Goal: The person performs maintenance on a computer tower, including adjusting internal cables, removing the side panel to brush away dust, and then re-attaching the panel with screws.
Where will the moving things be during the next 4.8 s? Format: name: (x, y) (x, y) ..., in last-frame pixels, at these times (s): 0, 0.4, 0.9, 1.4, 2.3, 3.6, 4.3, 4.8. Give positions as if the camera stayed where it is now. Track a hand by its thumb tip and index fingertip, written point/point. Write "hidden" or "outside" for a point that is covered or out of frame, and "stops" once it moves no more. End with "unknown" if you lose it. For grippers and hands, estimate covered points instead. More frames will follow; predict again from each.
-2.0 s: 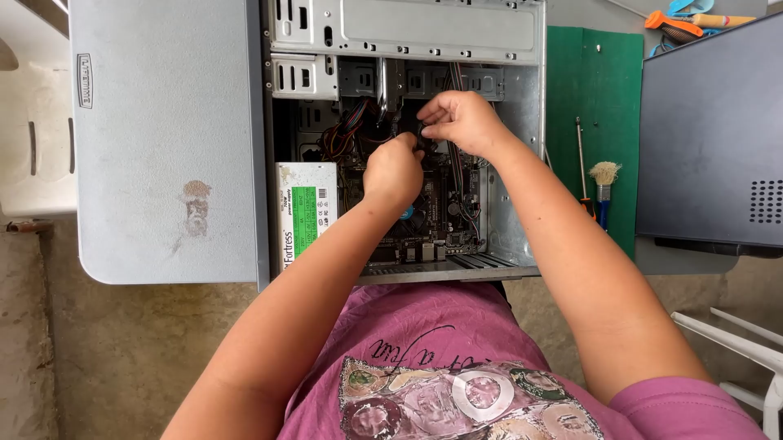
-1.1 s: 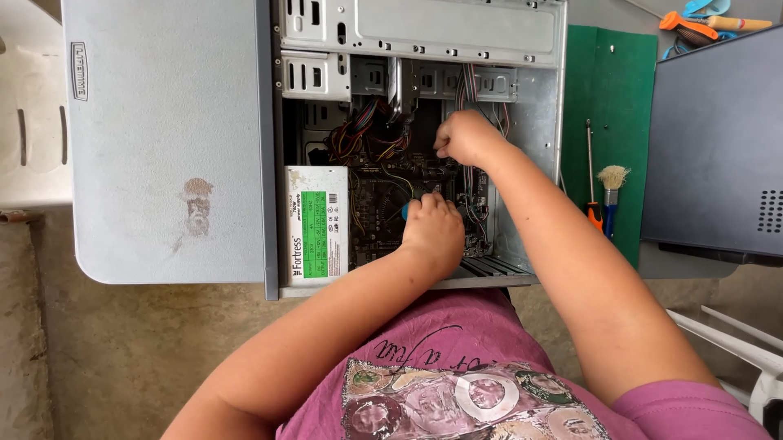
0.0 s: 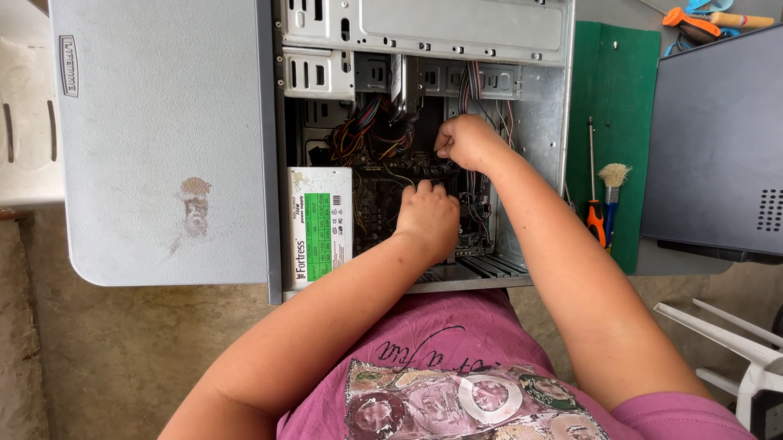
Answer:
black internal computer cable: (442, 159) (441, 160) (435, 161) (449, 159) (441, 157) (445, 160) (423, 140) hidden
left hand: (445, 221)/(445, 207) (445, 221)/(444, 207) (452, 205)/(452, 196) (439, 203)/(440, 168) (431, 201)/(432, 158) (428, 194)/(435, 159) (435, 176)/(442, 147) (403, 156)/(371, 185)
right hand: (437, 155)/(438, 151) (435, 153)/(435, 150) (435, 157)/(435, 153) (461, 167)/(448, 153) (445, 170)/(444, 149) (461, 168)/(450, 160) (496, 154)/(477, 128) (691, 227)/(713, 204)

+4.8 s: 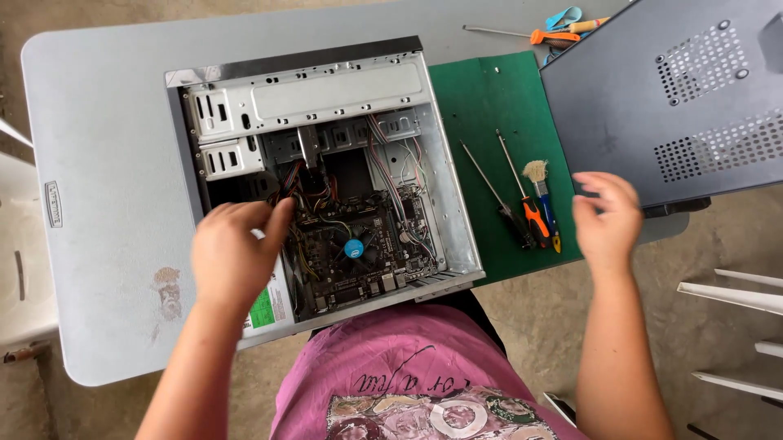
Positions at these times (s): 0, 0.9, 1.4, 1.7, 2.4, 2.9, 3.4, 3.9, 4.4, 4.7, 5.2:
black vented computer side panel: (679, 104) (745, 90) (654, 83) (466, 134) (470, 131) (482, 159) (496, 152) (514, 156) (509, 168) (519, 167) (485, 172)
blue-handled paintbrush: (544, 204) (544, 204) (544, 204) (544, 204) (541, 202) (554, 189) (553, 190) (575, 116) (601, 107) (595, 77) (537, 211)
left hand: (289, 205)/(270, 234) (362, 200)/(325, 168) (583, 143)/(577, 125) (466, 224)/(436, 163) (508, 187)/(502, 245) (535, 185)/(535, 235) (552, 175)/(520, 125) (563, 195)/(530, 152) (557, 196)/(521, 158) (567, 197)/(531, 160) (531, 193)/(488, 164)
right hand: (579, 200)/(581, 175) outside outside (608, 195)/(610, 192) (553, 207)/(556, 212) (570, 195)/(570, 200) (614, 200)/(602, 187) (632, 145)/(618, 137) (659, 129)/(643, 133) (645, 89)/(619, 76) (559, 213)/(568, 226)

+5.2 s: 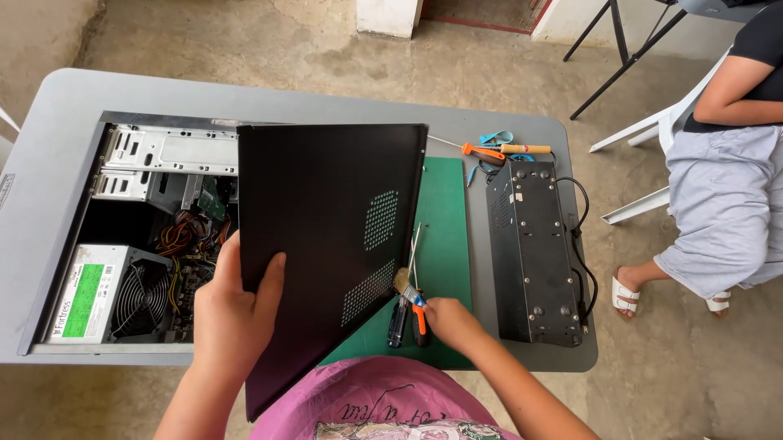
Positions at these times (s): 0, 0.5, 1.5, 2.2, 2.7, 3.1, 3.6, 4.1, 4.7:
black vented computer side panel: (324, 244) (338, 243) (322, 235) (308, 237) (302, 240) (298, 243) (306, 241) (302, 246) (299, 248)
blue-handled paintbrush: (417, 301) (457, 152) (369, 333) (342, 336) (308, 354) (378, 296) (409, 270) (406, 260) (404, 249)
left hand: (278, 263)/(252, 229) (291, 265)/(275, 231) (269, 257)/(249, 228) (256, 256)/(236, 226) (245, 262)/(225, 235) (248, 266)/(226, 238) (255, 270)/(232, 239) (251, 267)/(229, 237) (248, 270)/(225, 241)
right hand: (427, 307)/(433, 323) (468, 166)/(465, 167) (384, 336)/(379, 339) (362, 348)/(356, 344) (333, 365)/(321, 351) (394, 317)/(386, 313) (420, 285)/(417, 284) (414, 272)/(413, 267) (412, 260)/(412, 257)

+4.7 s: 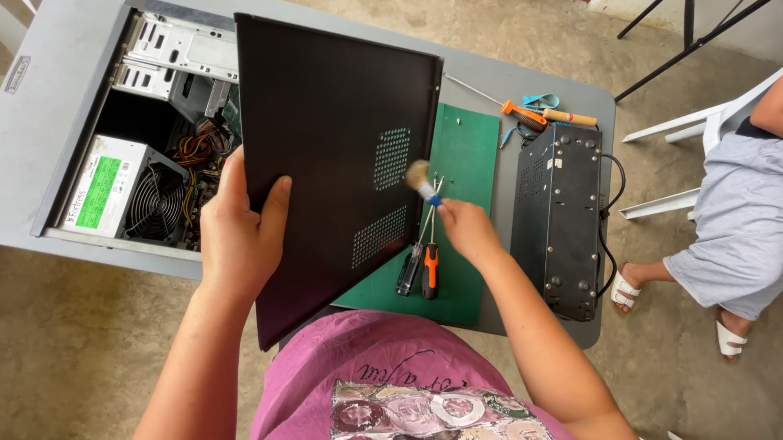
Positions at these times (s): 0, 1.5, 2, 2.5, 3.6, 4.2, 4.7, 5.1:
black vented computer side panel: (336, 165) (340, 162) (322, 159) (319, 165) (338, 156) (350, 150) (342, 158) (334, 160)
blue-handled paintbrush: (432, 197) (455, 136) (428, 239) (367, 117) (429, 254) (369, 288) (416, 193) (420, 235)
left hand: (281, 179)/(260, 142) (295, 183)/(281, 141) (275, 175)/(261, 139) (271, 160)/(267, 128) (290, 153)/(278, 115) (294, 150)/(283, 116) (292, 156)/(281, 121) (282, 153)/(272, 120)
right hand: (439, 209)/(437, 207) (466, 158)/(461, 160) (440, 246)/(441, 252) (389, 146)/(384, 148) (436, 263)/(435, 259) (386, 291)/(381, 294) (430, 214)/(423, 210) (433, 251)/(428, 245)

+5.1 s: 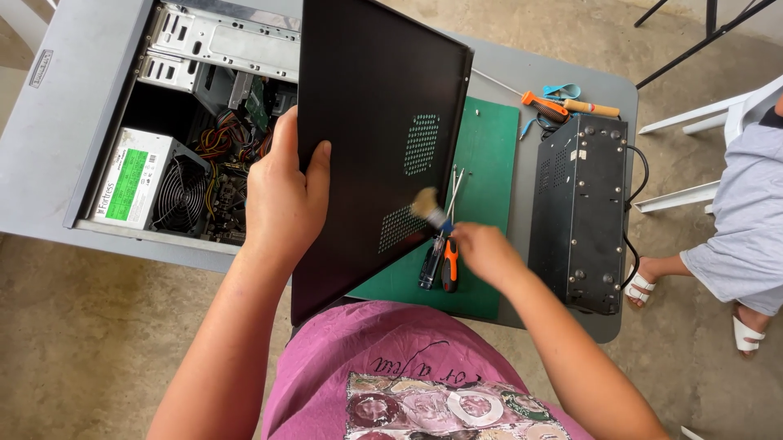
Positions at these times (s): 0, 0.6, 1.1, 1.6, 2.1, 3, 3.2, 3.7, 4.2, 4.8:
black vented computer side panel: (371, 147) (373, 150) (371, 148) (376, 145) (375, 151) (385, 88) (434, 80) (595, 123) (467, 144) (370, 135)
blue-handled paintbrush: (444, 225) (462, 187) (414, 87) (444, 215) (430, 216) (527, 128) (611, 75) (708, 103) (674, 103) (536, 121)
left hand: (319, 139)/(311, 106) (326, 144)/(318, 108) (332, 130)/(322, 103) (316, 122)/(319, 105) (314, 127)/(317, 109) (257, 65)/(275, 33) (307, 68)/(323, 30) (328, 103)/(362, 53) (350, 151)/(334, 84) (335, 201)/(330, 107)
right hand: (458, 241)/(452, 235) (476, 199)/(474, 201) (434, 107)/(427, 96) (462, 233)/(453, 228) (445, 235)/(435, 230) (530, 150)/(521, 164) (619, 82)/(615, 67) (715, 112)/(661, 111) (682, 117)/(620, 135) (522, 160)/(526, 136)

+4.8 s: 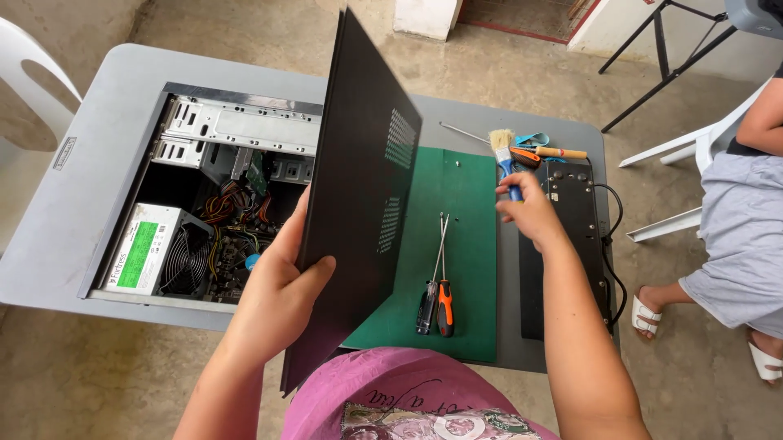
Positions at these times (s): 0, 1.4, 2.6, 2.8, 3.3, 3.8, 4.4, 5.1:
black vented computer side panel: (355, 202) (341, 247) (334, 247) (337, 245) (338, 243) (344, 236) (343, 238) (340, 246)
blue-handled paintbrush: (508, 171) (367, 192) (452, 203) (412, 204) (433, 248) (353, 298) (380, 324) (473, 320)
left hand: (328, 259)/(320, 181) (302, 256)/(297, 214) (295, 257)/(283, 217) (298, 255)/(287, 217) (284, 220)/(276, 213) (298, 234)/(295, 216) (299, 233)/(296, 218) (299, 243)/(302, 229)
right hand: (500, 206)/(502, 185) (382, 182)/(370, 192) (456, 199)/(455, 207) (412, 203)/(415, 212) (441, 243)/(436, 251) (361, 287)/(356, 306) (386, 316)/(382, 333) (479, 317)/(473, 319)

